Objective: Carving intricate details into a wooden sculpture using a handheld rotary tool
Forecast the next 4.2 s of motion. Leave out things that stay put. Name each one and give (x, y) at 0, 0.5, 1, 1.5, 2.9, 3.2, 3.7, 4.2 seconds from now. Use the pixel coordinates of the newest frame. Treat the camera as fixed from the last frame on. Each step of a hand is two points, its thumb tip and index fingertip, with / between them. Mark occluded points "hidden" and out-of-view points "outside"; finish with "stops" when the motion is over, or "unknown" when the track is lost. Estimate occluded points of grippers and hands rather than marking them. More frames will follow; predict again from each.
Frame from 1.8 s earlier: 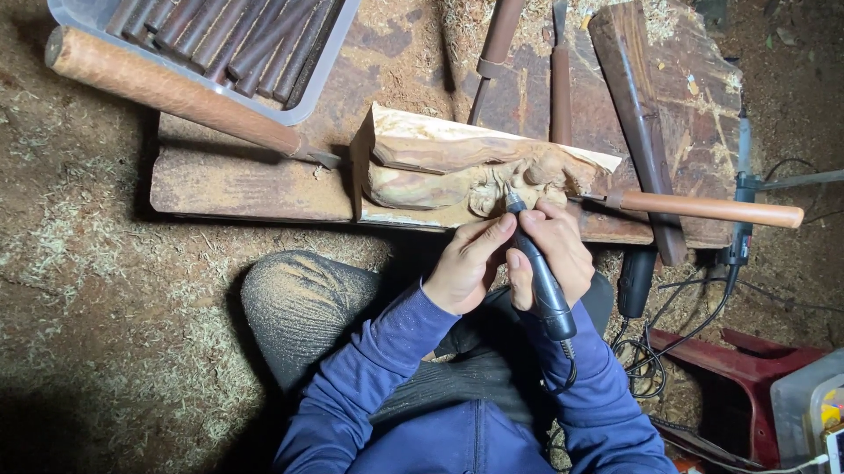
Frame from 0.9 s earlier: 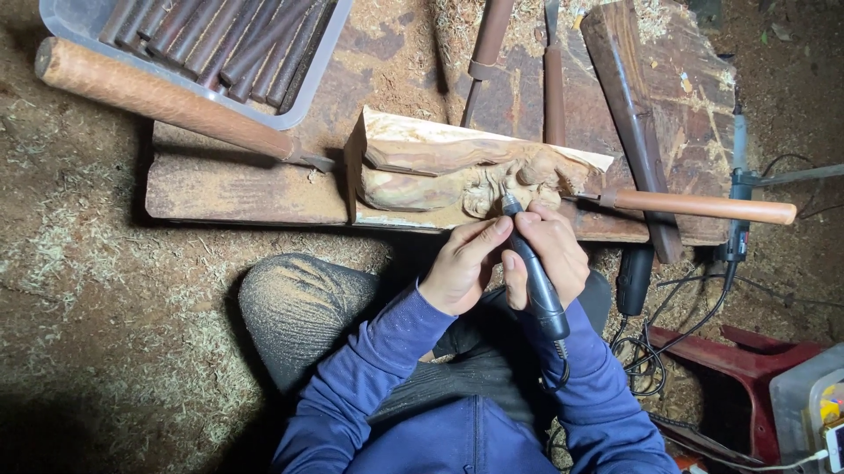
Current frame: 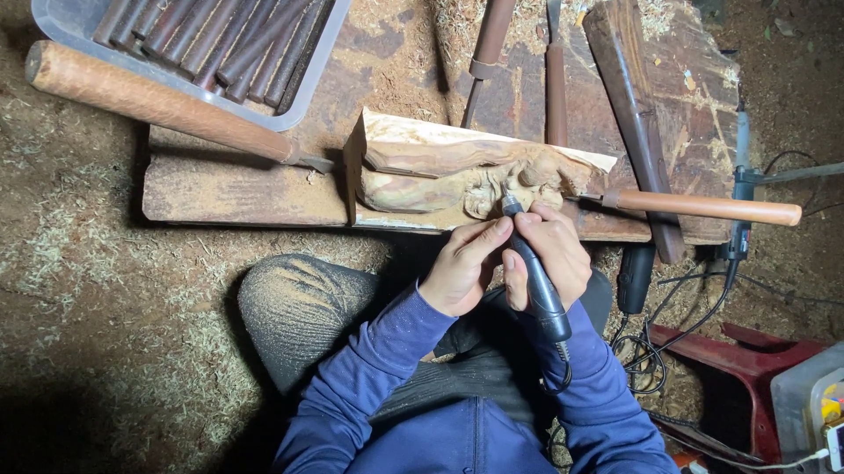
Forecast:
black handheld rotary carving tool: (537, 275) (621, 319) (607, 339) (560, 342) (547, 299) stops
left hand: (503, 226)/(519, 230) (523, 416)/(518, 423) outside (524, 281)/(541, 273) (507, 244)/(523, 247) stops
right hand: (504, 254)/(516, 220) (596, 329)/(635, 283) (581, 334)/(617, 288) (525, 353)/(535, 293) (509, 278)/(512, 246) (507, 277)/(511, 245) (504, 279)/(505, 249) (508, 281)/(506, 253)

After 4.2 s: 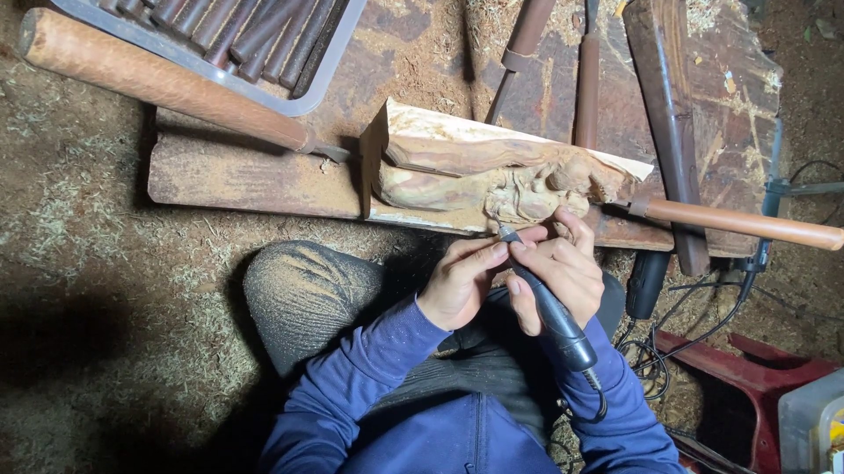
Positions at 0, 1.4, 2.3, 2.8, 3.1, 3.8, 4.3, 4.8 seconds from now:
left hand: (513, 240)/(530, 244) (505, 234)/(524, 230) (505, 237)/(520, 237) (506, 238)/(521, 240) (505, 236)/(521, 238) (499, 242)/(514, 243) (508, 238)/(523, 244) (500, 235)/(513, 237)

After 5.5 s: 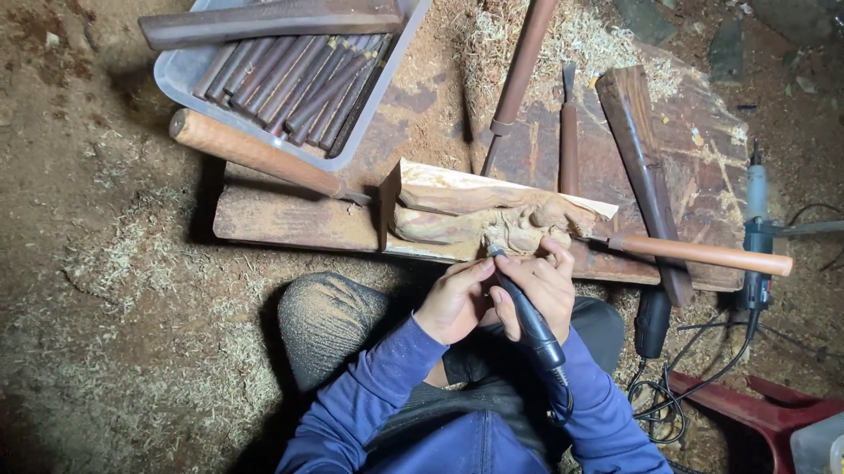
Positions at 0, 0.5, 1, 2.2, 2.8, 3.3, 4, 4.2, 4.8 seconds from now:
black handheld rotary carving tool: (529, 311) (522, 311) (522, 307) (527, 310) (528, 311) (540, 334) (533, 314) stops
left hand: (491, 260)/(504, 263) (485, 257)/(502, 259) (485, 259)/(499, 262) (491, 259)/(505, 260) (489, 262)/(503, 260) (502, 279)/(511, 285) (495, 266)/(510, 267) (491, 261)/(509, 266) (487, 265)/(504, 270)
right hand: (491, 289)/(497, 258) (489, 288)/(496, 258) (492, 287)/(499, 259) (496, 290)/(501, 260) (500, 290)/(505, 261) (513, 316)/(519, 281) (501, 287)/(508, 261) (494, 286)/(502, 259) (493, 285)/(499, 259)

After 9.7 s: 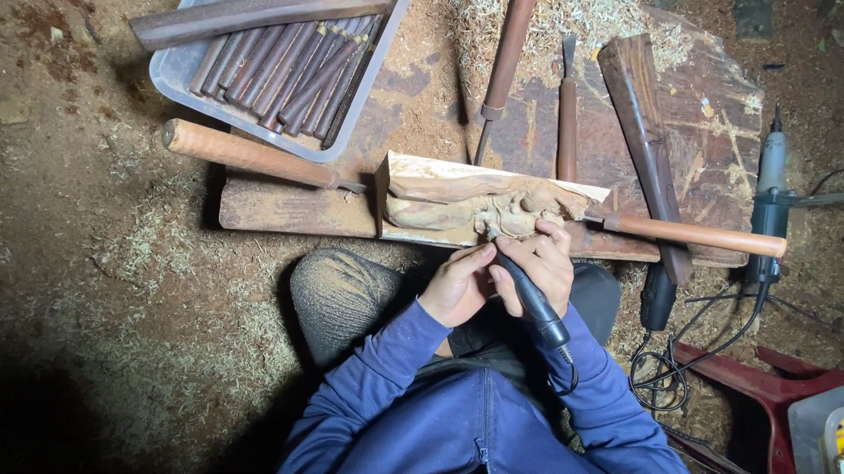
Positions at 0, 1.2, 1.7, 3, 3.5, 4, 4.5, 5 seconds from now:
black handheld rotary carving tool: (529, 292) (530, 291) (530, 292) (529, 300) (524, 318) (527, 321) (533, 307) (531, 301)
left hand: (488, 248)/(503, 250) (489, 248)/(503, 247) (486, 251)/(500, 254) (494, 251)/(507, 257) (495, 265)/(508, 275) (497, 268)/(511, 272) (487, 255)/(502, 261) (492, 248)/(507, 256)
right hand: (490, 269)/(495, 239) (487, 267)/(492, 239) (486, 269)/(488, 245) (491, 283)/(492, 255) (488, 309)/(493, 272) (491, 309)/(497, 273) (489, 293)/(489, 263) (488, 285)/(491, 254)

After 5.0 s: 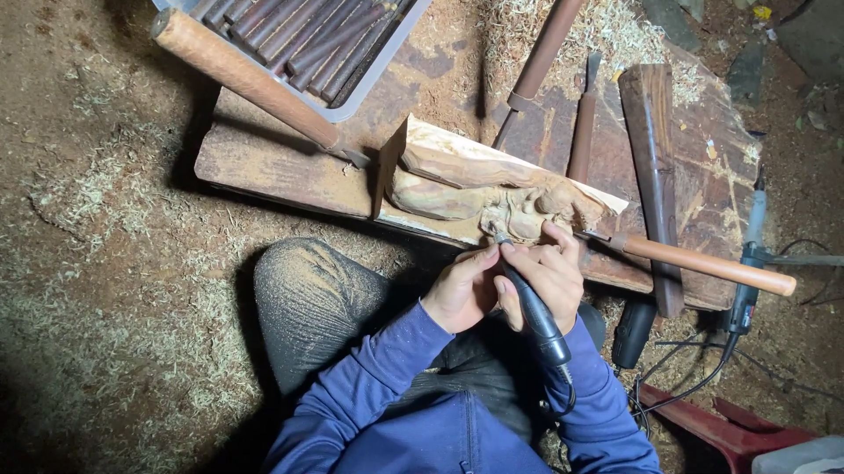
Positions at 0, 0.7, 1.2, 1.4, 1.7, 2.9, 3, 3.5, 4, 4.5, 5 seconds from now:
black handheld rotary carving tool: (534, 303) (544, 314) (622, 341) (607, 334) (567, 330) (545, 297) stops
left hand: (494, 247)/(510, 257) (509, 257)/(524, 269) unknown
right hand: (495, 279)/(501, 248) (512, 289)/(527, 258) (600, 317)/(639, 286) (587, 306)/(627, 281) (532, 305)/(550, 272) (506, 273)/(512, 244) stops

